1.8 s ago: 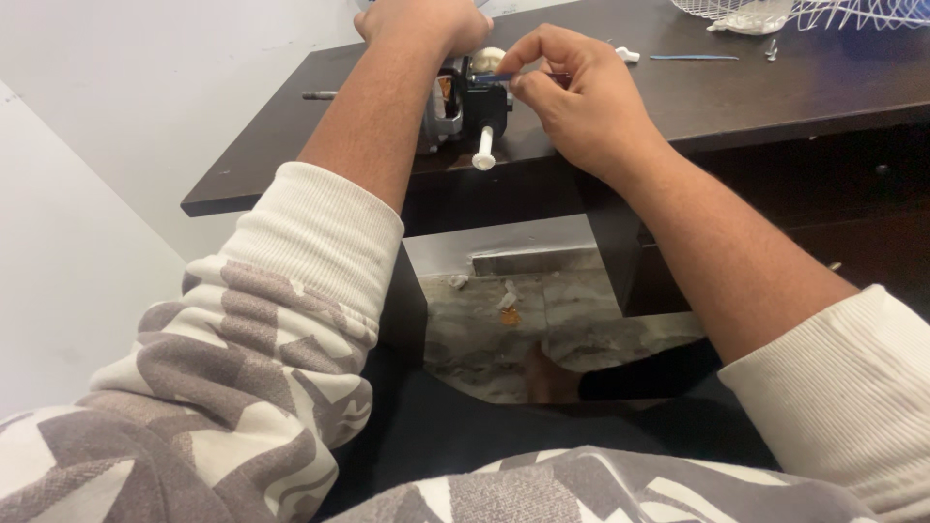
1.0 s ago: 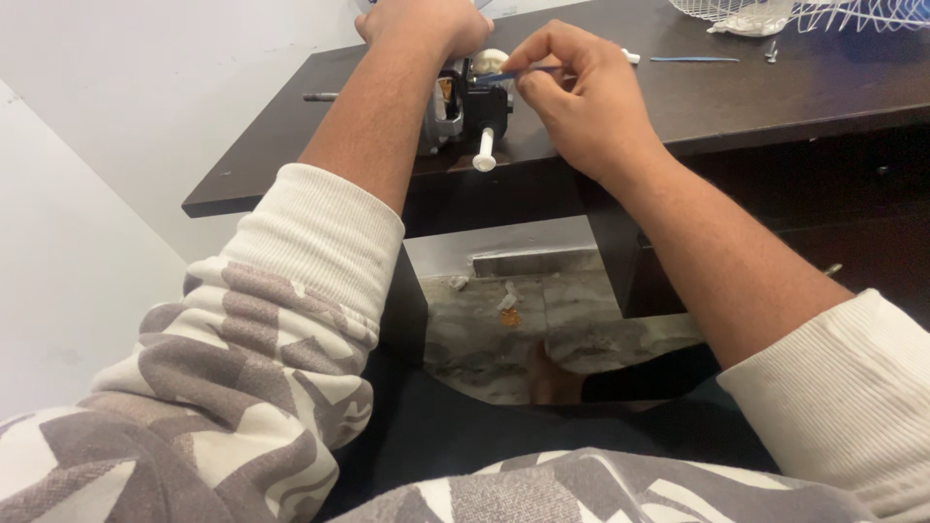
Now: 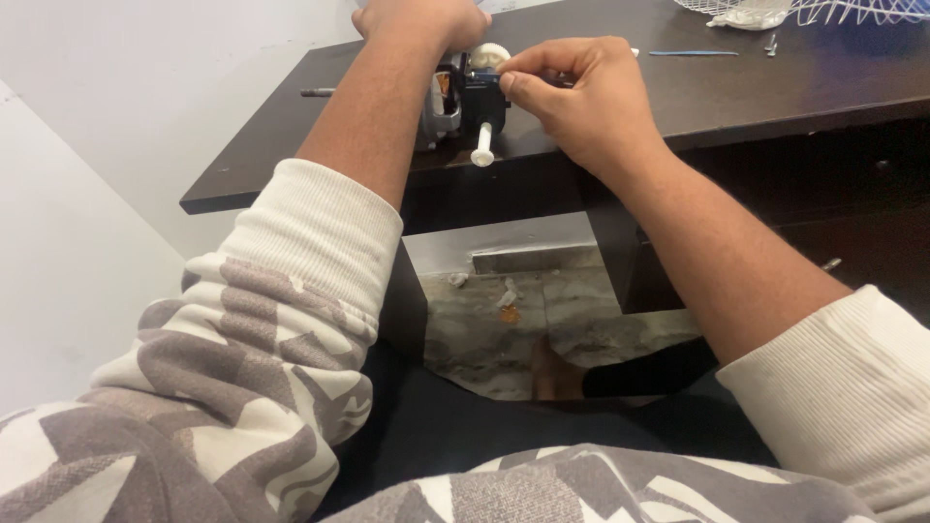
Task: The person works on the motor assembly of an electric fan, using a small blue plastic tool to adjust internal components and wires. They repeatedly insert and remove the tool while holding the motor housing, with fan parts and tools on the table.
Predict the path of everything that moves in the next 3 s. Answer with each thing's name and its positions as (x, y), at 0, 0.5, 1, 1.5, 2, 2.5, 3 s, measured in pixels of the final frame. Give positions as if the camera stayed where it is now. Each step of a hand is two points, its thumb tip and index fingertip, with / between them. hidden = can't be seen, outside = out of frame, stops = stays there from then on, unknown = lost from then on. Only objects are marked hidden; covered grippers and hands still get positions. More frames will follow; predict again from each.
right hand: (508, 79)/(504, 75) (521, 52)/(518, 69) (523, 79)/(515, 79) (516, 72)/(521, 80) (512, 68)/(520, 90) (525, 82)/(515, 85) (517, 71)/(517, 80)

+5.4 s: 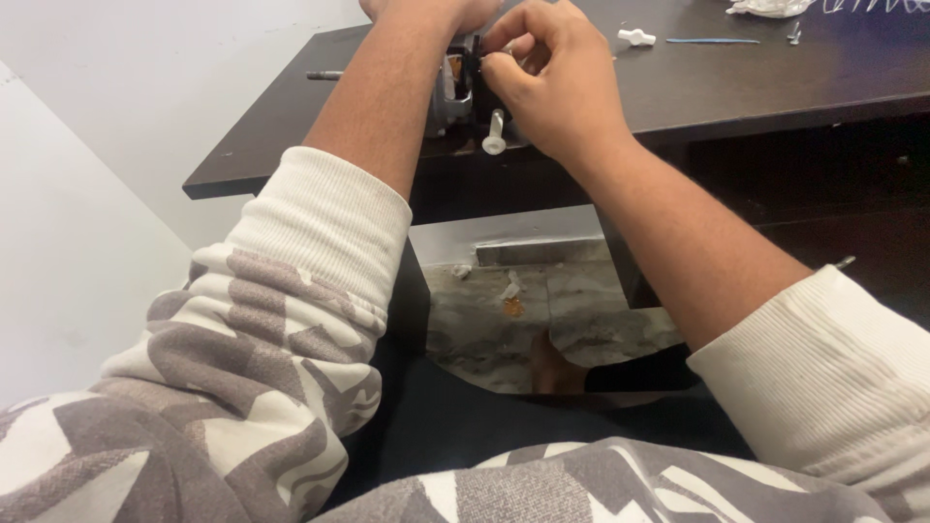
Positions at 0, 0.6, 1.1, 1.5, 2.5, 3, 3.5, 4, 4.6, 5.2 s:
left hand: outside/(457, 5) outside/(456, 4) (487, 1)/(456, 6) (486, 3)/(457, 5) outside/(447, 9) (481, 2)/(446, 15) (479, 4)/(448, 6) outside/(447, 10) (481, 5)/(445, 6) (480, 13)/outside
right hand: (494, 62)/(501, 55) (492, 58)/(502, 61) (493, 43)/(514, 53) (541, 34)/(546, 26) (736, 76)/(762, 65) (754, 58)/(760, 68) (628, 109)/(691, 137) (666, 95)/(718, 130) (702, 78)/(737, 94) (705, 89)/(733, 83)

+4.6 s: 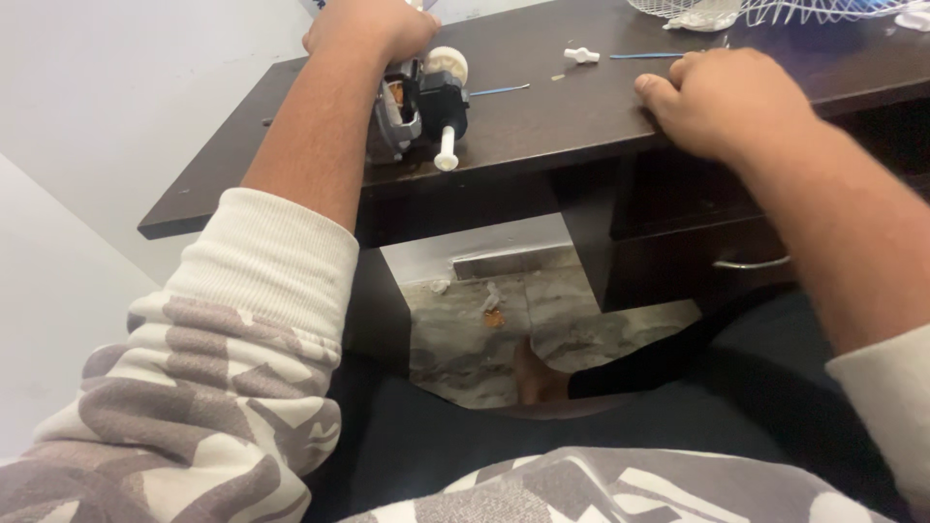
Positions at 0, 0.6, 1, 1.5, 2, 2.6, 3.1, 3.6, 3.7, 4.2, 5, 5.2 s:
left hand: (432, 25)/(398, 28) (432, 33)/outside (430, 33)/outside (430, 34)/outside (435, 33)/(383, 6) (434, 33)/(389, 15) (432, 34)/(390, 15) (427, 26)/(400, 32) (427, 25)/(400, 31) (427, 21)/(397, 34) (423, 29)/(395, 25) (426, 31)/(394, 24)
right hand: (648, 85)/(682, 97) (652, 95)/(678, 86) (655, 90)/(681, 81) (664, 94)/(689, 81) (663, 93)/(697, 77) (661, 93)/(693, 70) (662, 90)/(691, 70) (666, 89)/(697, 86) (658, 93)/(697, 96) (576, 104)/(588, 83) (451, 65)/(456, 81) (452, 67)/(458, 85)

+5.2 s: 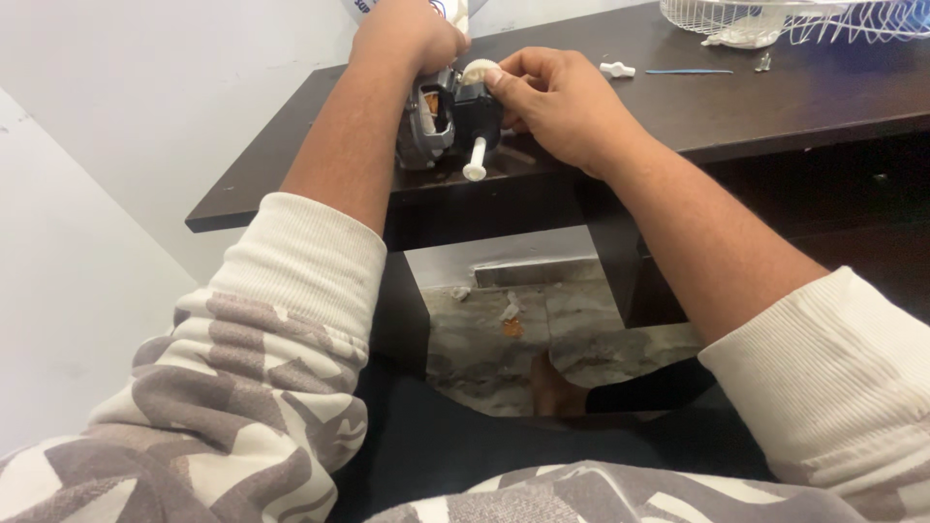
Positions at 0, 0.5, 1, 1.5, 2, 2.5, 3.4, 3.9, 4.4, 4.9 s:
electric fan body with exposed motor: (449, 113) (440, 105) (422, 107) (408, 103) (395, 103) (396, 105) (434, 117) stops
thin blue tool: (524, 101) (524, 101) (520, 123) (528, 163) (537, 139) (542, 120) (499, 81) (506, 91) (498, 97) (497, 90)
left hand: (463, 38)/(432, 30) (459, 27)/(436, 30) (453, 33)/(437, 37) (433, 18)/(427, 39) (424, 3)/(423, 32) (415, 10)/(417, 33) (476, 40)/(449, 57) (481, 47)/(457, 47) stops
right hand: (488, 75)/(492, 92) (538, 93)/(548, 75) (534, 139)/(547, 126) (542, 186)/(553, 159) (546, 150)/(562, 149) (546, 129)/(561, 132) (517, 70)/(505, 82) (517, 78)/(508, 96) (508, 85)/(502, 97) (510, 76)/(506, 93)

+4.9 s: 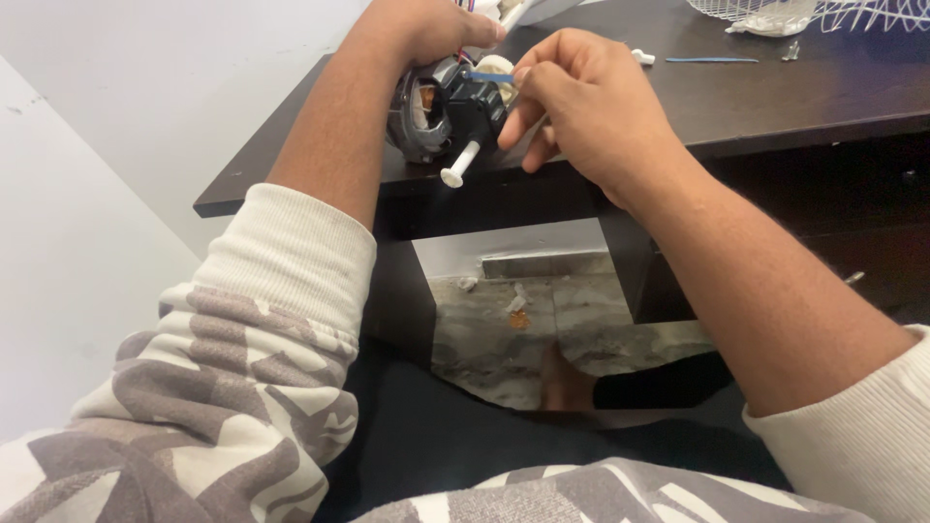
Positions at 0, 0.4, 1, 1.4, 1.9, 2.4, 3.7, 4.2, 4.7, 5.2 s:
electric fan body with exposed motor: (445, 108) (445, 108) (450, 110) (458, 113) stops
thin blue tool: (510, 78) (513, 79) (513, 78) (513, 67) (508, 82) (511, 77) (507, 85) (511, 87) (512, 96) (512, 105)
left hand: (496, 34)/(472, 32) (496, 34)/(471, 34) (494, 35)/(470, 39) (503, 38)/(479, 34) (500, 41)/(479, 34) (500, 44)/(471, 25) (499, 32)/(475, 36) (508, 27)/(486, 35) (512, 32)/(488, 51) (511, 36)/(486, 47)
right hand: (523, 64)/(519, 82) (525, 65)/(520, 82) (519, 60)/(516, 97) (513, 52)/(520, 89) (516, 86)/(532, 127) (517, 85)/(548, 84) (517, 69)/(530, 121) (521, 81)/(529, 91) (524, 91)/(520, 104) (518, 106)/(520, 118)

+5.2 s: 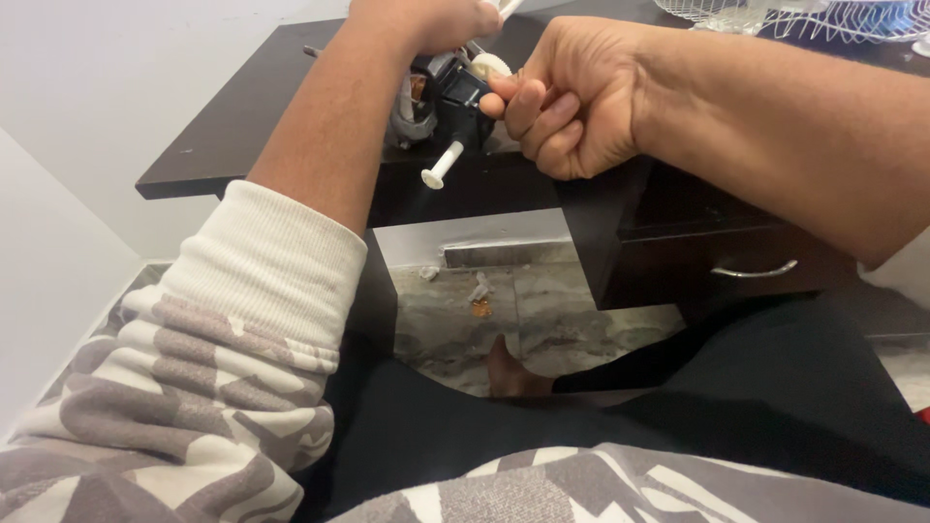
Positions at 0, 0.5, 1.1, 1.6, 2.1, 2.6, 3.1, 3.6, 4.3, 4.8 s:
thin blue tool: (491, 87) (496, 86) (483, 73) (482, 75) (477, 76) (477, 71) (503, 77) (500, 83) (509, 67) (498, 69)
right hand: (497, 88)/(500, 101) (493, 72)/(499, 116) (485, 75)/(508, 125) (494, 87)/(526, 92) (506, 87)/(532, 89) (486, 78)/(518, 78) (511, 68)/(523, 82) (505, 78)/(516, 104) (523, 53)/(521, 82) (505, 74)/(520, 74)

